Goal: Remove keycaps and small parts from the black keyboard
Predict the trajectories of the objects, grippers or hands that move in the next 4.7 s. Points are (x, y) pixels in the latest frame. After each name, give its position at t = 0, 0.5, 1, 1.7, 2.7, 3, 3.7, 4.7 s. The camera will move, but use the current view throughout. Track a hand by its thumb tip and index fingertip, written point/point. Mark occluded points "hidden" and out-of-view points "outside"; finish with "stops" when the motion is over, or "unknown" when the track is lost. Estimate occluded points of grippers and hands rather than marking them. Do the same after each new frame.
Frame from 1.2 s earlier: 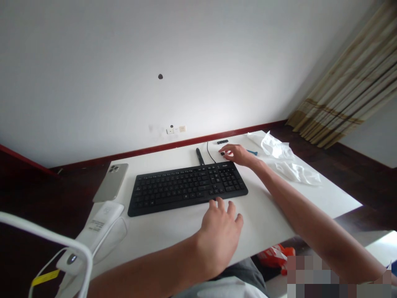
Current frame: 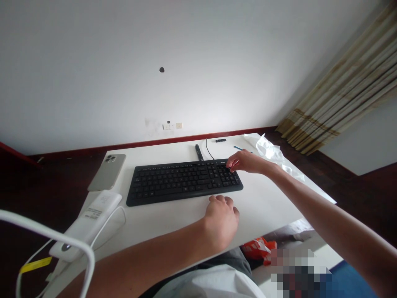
right hand: (231, 170)/(228, 170) (230, 170)/(228, 171) (230, 170)/(228, 171) (231, 169)/(227, 170) (228, 171)/(228, 169) (229, 171)/(224, 159) (227, 171)/(221, 163) (229, 185)/(225, 181)

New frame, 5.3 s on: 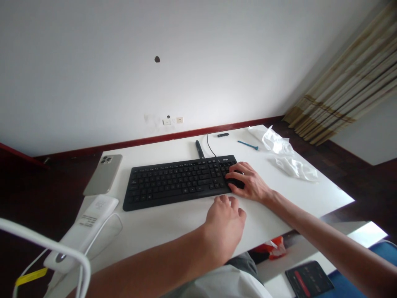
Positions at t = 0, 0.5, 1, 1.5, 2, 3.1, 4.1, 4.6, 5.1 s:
left hand: (238, 218)/(236, 212) (239, 218)/(237, 213) (239, 218)/(236, 214) (240, 221)/(236, 214) (239, 219)/(236, 213) (237, 222)/(236, 212) (247, 196)/(241, 179) (244, 193)/(242, 177) (245, 195)/(245, 173)
right hand: (231, 183)/(228, 179) (230, 185)/(228, 179) (230, 185)/(227, 179) (226, 180)/(225, 172) (225, 176)/(224, 175) (236, 170)/(223, 172) (234, 146)/(229, 146) (235, 142)/(229, 141) (226, 137)/(219, 127)

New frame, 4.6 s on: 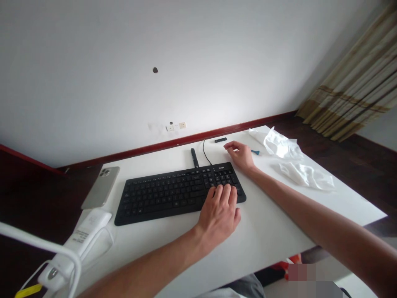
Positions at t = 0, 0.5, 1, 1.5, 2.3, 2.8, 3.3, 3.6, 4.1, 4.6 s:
small black keycap: (216, 141) (216, 141) (216, 141) (217, 141) (216, 156) (215, 172) (216, 176) (216, 176) hidden hidden
right hand: (231, 149)/(225, 148) (222, 143)/(214, 133) (219, 144)/(212, 134) (218, 143)/(212, 134) (217, 158)/(214, 152) (216, 176)/(214, 173) (216, 175)/(215, 175) (217, 174)/(215, 177) (217, 167)/(218, 167) (215, 143)/(229, 156)

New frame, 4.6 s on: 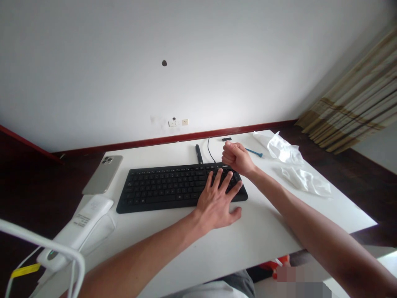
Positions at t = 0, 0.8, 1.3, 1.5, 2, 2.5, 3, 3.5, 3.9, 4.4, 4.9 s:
small black keycap: (224, 140) (224, 140) (224, 140) (224, 140) (224, 140) (225, 144) (230, 148) (230, 148) (227, 154) stops
right hand: (227, 139)/(237, 154) (220, 143)/(236, 150) (230, 146)/(227, 134) (228, 148)/(224, 133) (227, 148)/(222, 135) (229, 149)/(219, 139) (227, 149)/(220, 143) (236, 149)/(227, 148) (227, 155)/(228, 154) (231, 156)/(222, 152) (227, 157)/(223, 154)

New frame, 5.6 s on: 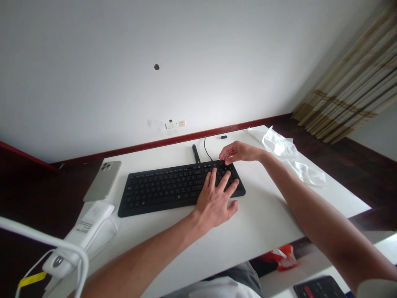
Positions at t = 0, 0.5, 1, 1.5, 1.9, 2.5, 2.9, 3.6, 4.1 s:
small black keycap: (222, 161) (221, 167) (220, 168) (220, 168) (222, 169) (223, 170) (223, 170) hidden hidden
right hand: (227, 165)/(221, 160) (224, 171)/(220, 168) (224, 168)/(220, 167) (225, 171)/(219, 167) (224, 171)/(221, 167) (224, 170)/(223, 170) (224, 170)/(223, 170) (223, 150)/(225, 150) (243, 121)/(253, 137)

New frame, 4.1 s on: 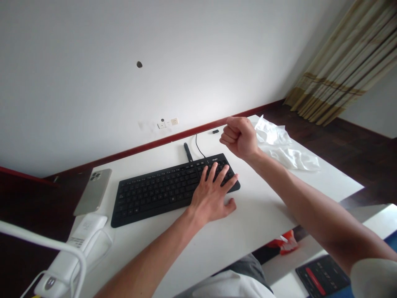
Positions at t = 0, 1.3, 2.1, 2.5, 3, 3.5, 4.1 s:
small black keycap: (214, 132) (214, 132) (214, 132) (214, 132) (214, 135) (222, 144) (220, 139)
left hand: (233, 199)/(238, 174) (234, 198)/(238, 176) (235, 198)/(237, 176) (235, 198)/(237, 177) (234, 197)/(236, 176) (233, 208)/(248, 194) (232, 204)/(236, 183)
right hand: (228, 114)/(240, 130) (208, 134)/(225, 140) (217, 138)/(214, 126) (215, 138)/(213, 129) (215, 142)/(212, 134) (228, 152)/(222, 142) (221, 141)/(217, 136)

